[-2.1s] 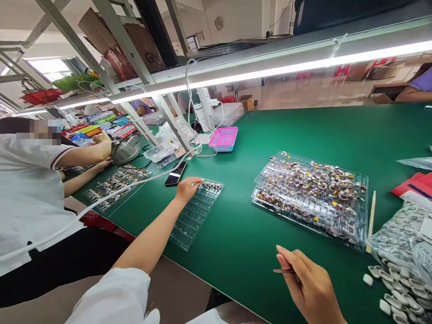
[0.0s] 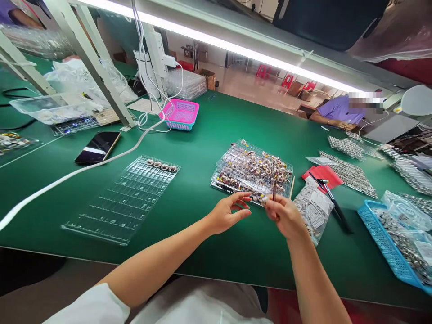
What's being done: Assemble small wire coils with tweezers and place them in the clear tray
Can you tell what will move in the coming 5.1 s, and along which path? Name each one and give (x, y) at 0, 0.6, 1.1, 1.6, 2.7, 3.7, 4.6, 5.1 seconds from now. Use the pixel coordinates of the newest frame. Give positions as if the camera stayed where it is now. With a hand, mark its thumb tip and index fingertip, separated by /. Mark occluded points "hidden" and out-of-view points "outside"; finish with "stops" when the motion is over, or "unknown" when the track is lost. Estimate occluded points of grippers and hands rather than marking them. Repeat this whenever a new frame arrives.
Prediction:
metal tweezers: (274, 192) (263, 220) (261, 216) (252, 228) (258, 221) (251, 231) (252, 231) (254, 229)
small white wire coil with yellow tab: (264, 201) (248, 225) (246, 218) (242, 222) (242, 227) (241, 221) (242, 220) (244, 219)
left hand: (250, 213)/(252, 196) (249, 230)/(250, 224) (244, 220)/(246, 215) (243, 216)/(246, 221) (242, 222)/(243, 219) (238, 221)/(246, 217) (238, 220)/(247, 214) (243, 222)/(248, 216)
right hand: (265, 200)/(265, 206) (253, 227)/(251, 230) (253, 219)/(249, 228) (244, 230)/(244, 218) (248, 225)/(245, 226) (245, 229)/(243, 220) stops

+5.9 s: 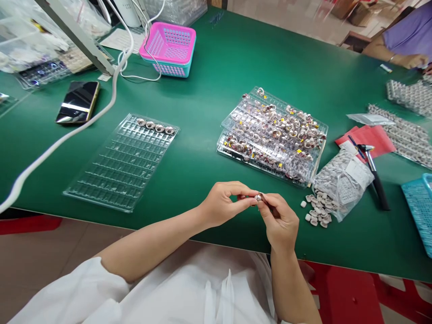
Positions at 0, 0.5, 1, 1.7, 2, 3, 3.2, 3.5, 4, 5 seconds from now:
metal tweezers: (269, 206) (273, 210) (273, 212) (276, 207) (276, 210) (271, 211) (270, 212) (268, 212) (268, 220) (267, 221)
small white wire coil with yellow tab: (259, 197) (258, 198) (258, 199) (258, 199) (258, 199) (257, 198) (256, 197) (254, 199) (251, 211) (254, 215)
left hand: (256, 202)/(260, 199) (257, 202)/(260, 198) (257, 202)/(261, 198) (255, 201)/(260, 198) (254, 201)/(260, 198) (255, 201)/(260, 198) (255, 201)/(260, 199) (256, 202)/(255, 197) (252, 215)/(253, 205) (256, 220)/(260, 221)
right hand: (260, 204)/(259, 197) (259, 205)/(258, 199) (259, 207)/(259, 200) (258, 205)/(259, 198) (259, 205)/(259, 199) (258, 205)/(258, 199) (258, 206)/(257, 199) (257, 208)/(255, 200) (254, 216)/(252, 211) (266, 214)/(258, 207)

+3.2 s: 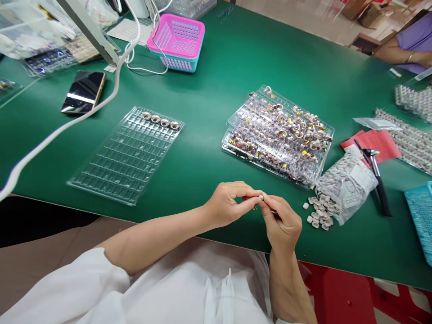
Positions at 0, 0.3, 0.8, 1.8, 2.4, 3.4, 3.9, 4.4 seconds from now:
metal tweezers: (274, 212) (272, 212) (272, 220) (271, 221) (280, 202) (275, 197) (269, 198) (277, 192)
small white wire coil with yellow tab: (261, 197) (258, 199) (255, 211) (259, 215) (262, 206) (259, 200) (257, 199) (257, 193)
left hand: (259, 200)/(265, 199) (261, 202)/(259, 197) (257, 214)/(258, 204) (260, 219)/(265, 221) (263, 205)/(276, 202) (261, 200)/(269, 197) (260, 200)/(265, 193) (262, 195)/(261, 189)
right hand: (262, 206)/(262, 198) (261, 208)/(259, 200) (258, 215)/(256, 210) (271, 215)/(263, 207) (269, 211)/(261, 208) (261, 203)/(260, 200) (261, 200)/(259, 201) (262, 196)/(262, 199)

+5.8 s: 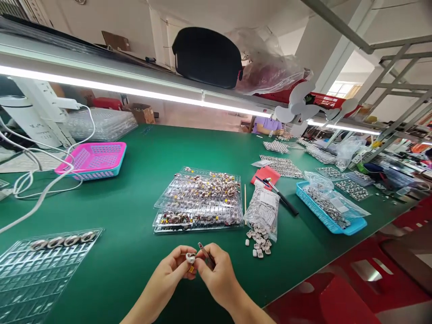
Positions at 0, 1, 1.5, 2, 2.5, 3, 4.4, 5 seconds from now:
metal tweezers: (206, 256) (280, 138) (265, 162) (245, 196) (216, 245) (207, 248) (209, 243) (206, 247)
right hand: (199, 261)/(199, 264) (279, 139)/(275, 138) (278, 136)/(273, 136) (261, 170)/(256, 172) (207, 252)/(207, 254) (198, 257)/(199, 259) (199, 256)/(200, 258) (199, 257)/(200, 255)

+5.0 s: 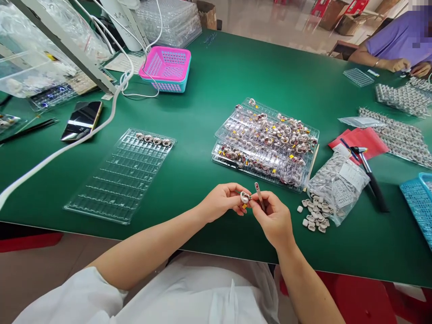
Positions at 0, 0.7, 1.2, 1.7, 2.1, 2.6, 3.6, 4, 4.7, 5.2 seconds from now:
metal tweezers: (260, 197) (257, 197) (254, 200) (253, 204) (256, 197) (255, 193) (255, 197) (256, 200) (253, 201) (252, 206)
left hand: (252, 200)/(250, 198) (250, 200)/(250, 199) (248, 200)/(242, 198) (247, 202)/(247, 201) (246, 204)/(252, 200) (246, 206)/(249, 203) (247, 207)/(248, 202) (247, 205)/(247, 200) stops
right hand: (252, 202)/(252, 200) (249, 203)/(248, 201) (248, 204)/(246, 203) (249, 208)/(246, 210) (250, 204)/(251, 205) (250, 203)/(251, 206) (252, 204)/(250, 209) (253, 203)/(249, 206) (254, 204)/(248, 202) (252, 208)/(244, 202)

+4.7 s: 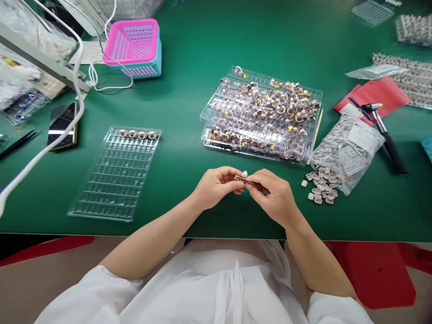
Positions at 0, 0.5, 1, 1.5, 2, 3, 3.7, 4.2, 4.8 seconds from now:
metal tweezers: (250, 182) (249, 188) (243, 189) (241, 193) (238, 192) (255, 186) (258, 185) (261, 183) (262, 183)
small white wire coil with yellow tab: (244, 176) (243, 177) (242, 176) (239, 179) (236, 181) (237, 181) (243, 186) (245, 188) (245, 190)
left hand: (247, 185)/(244, 178) (246, 186)/(243, 180) (238, 169)/(244, 177) (238, 180)/(241, 181) (239, 180)/(240, 184) (239, 182)/(238, 182) (244, 185)/(246, 181) (247, 187)/(249, 182) (245, 189)/(249, 185)
right hand: (251, 185)/(244, 184) (250, 189)/(240, 185) (252, 188)/(242, 183) (249, 189)/(239, 187) (247, 189)/(238, 187) (248, 188)/(243, 181) (247, 185)/(249, 187) (249, 187)/(252, 191) (250, 188)/(253, 190)

